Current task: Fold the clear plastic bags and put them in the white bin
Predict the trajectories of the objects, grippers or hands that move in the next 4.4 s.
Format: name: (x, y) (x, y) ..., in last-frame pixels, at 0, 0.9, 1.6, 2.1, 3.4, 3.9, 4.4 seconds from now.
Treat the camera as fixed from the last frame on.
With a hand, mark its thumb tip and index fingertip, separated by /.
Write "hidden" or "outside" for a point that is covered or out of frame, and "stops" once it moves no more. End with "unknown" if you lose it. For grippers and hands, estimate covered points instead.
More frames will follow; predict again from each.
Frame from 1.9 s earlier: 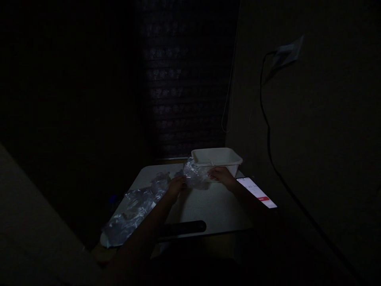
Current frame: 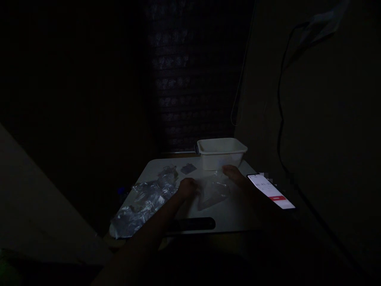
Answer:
left hand: (197, 188)/(198, 185) (211, 205)/(211, 194) (220, 209)/(215, 195) (223, 211)/(223, 201) (218, 204)/(211, 191) (224, 206)/(219, 193) (225, 209)/(220, 195)
right hand: (223, 172)/(220, 169) (235, 185)/(235, 188) (225, 190)/(217, 188) (226, 189)/(220, 188) (218, 176)/(214, 175) unknown

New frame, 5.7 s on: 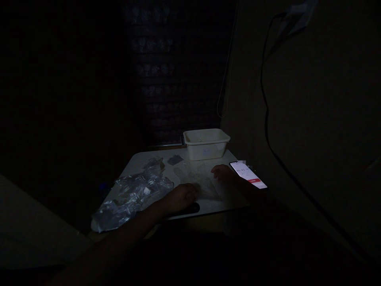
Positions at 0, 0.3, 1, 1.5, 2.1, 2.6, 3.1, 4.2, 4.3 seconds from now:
left hand: (195, 197)/(198, 199) (189, 170)/(188, 173) (176, 168)/(175, 166) (199, 188)/(195, 176) (198, 190)/(192, 179) (198, 181)/(196, 171) (197, 181)/(188, 171) (199, 182)/(196, 174) (203, 190)/(201, 189)

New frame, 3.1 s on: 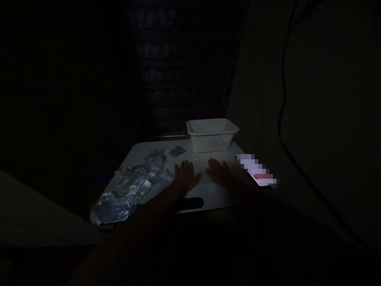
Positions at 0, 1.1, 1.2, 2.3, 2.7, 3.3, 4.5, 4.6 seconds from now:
clear plastic bag: (201, 169) (208, 169) (210, 169) (207, 168) (211, 166) (199, 172) (198, 166) (198, 164)
left hand: (201, 174)/(191, 164) (202, 176)/(200, 166) (207, 184)/(204, 182) (210, 183)/(208, 185) (202, 168)/(203, 170) (190, 165)/(194, 166) (187, 168)/(191, 163) unknown
right hand: (206, 172)/(206, 164) (219, 168)/(216, 163) (221, 166)/(218, 162) (215, 164)/(217, 158) (224, 150)/(217, 153) (212, 161)/(206, 163) (215, 167)/(211, 163) (215, 168)/(211, 164)

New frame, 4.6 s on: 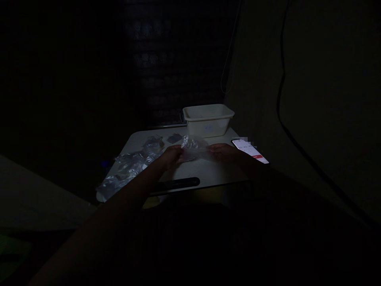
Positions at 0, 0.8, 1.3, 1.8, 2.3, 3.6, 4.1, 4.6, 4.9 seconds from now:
clear plastic bag: (194, 149) (200, 156) (197, 158) (198, 158) (202, 158) (194, 146) (196, 146) (196, 156) (197, 159)
right hand: (211, 152)/(207, 148) (214, 148)/(210, 145) (192, 161)/(191, 153) (202, 162)/(202, 153) (215, 155)/(213, 155) (197, 147)/(197, 148) (200, 149)/(200, 148) (202, 151)/(199, 150) (208, 147)/(203, 144)

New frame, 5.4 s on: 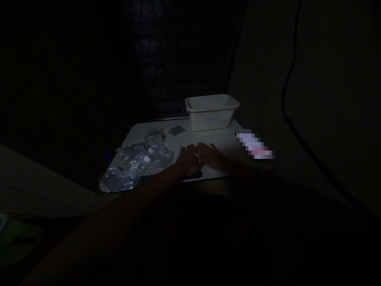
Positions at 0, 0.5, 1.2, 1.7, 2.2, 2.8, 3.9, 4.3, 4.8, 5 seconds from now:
clear plastic bag: (197, 157) (197, 157) (198, 157) (200, 154) (195, 153) (198, 146) (206, 136) (230, 100) (220, 123) (220, 126)
left hand: (203, 163)/(197, 148) (205, 163)/(196, 149) (204, 164)/(198, 149) (201, 160)/(198, 148) (188, 145)/(188, 143) (193, 141)/(192, 141) (192, 109)/(190, 112) (190, 121)/(188, 119) (190, 132)/(188, 127) (190, 132)/(188, 128)
right hand: (197, 156)/(195, 148) (198, 157)/(196, 149) (198, 158)/(195, 150) (198, 145)/(196, 146) (195, 147)/(195, 148) (198, 145)/(199, 146) (212, 132)/(212, 133) (236, 96)/(233, 98) (225, 117)/(223, 119) (225, 121)/(222, 120)

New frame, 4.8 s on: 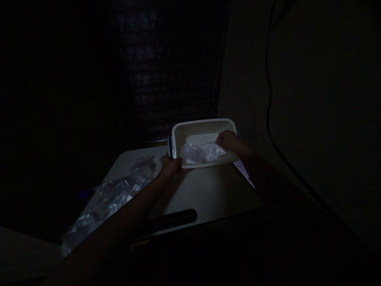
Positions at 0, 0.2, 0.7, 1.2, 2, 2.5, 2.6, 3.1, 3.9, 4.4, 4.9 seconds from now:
clear plastic bag: hidden hidden hidden hidden (151, 199) (156, 193) (157, 193) (171, 174) (200, 158) (193, 155) (202, 154)
left hand: (182, 162)/(180, 157) (183, 162)/(181, 157) (182, 158)/(177, 153) (179, 145)/(177, 144) (150, 174)/(153, 172) (163, 170)/(163, 170) (163, 169)/(163, 169) (165, 158)/(167, 151) (171, 143)/(172, 145) (175, 134)/(175, 140) (181, 143)/(181, 148)
right hand: (218, 143)/(216, 145) (219, 147)/(216, 146) (221, 133)/(217, 132) (209, 145)/(210, 146) (188, 167)/(186, 168) (168, 162)/(168, 163) (168, 161)/(168, 164) (174, 157)/(172, 159) (203, 122)/(203, 125) (208, 131)/(205, 130) (205, 128)/(203, 129)

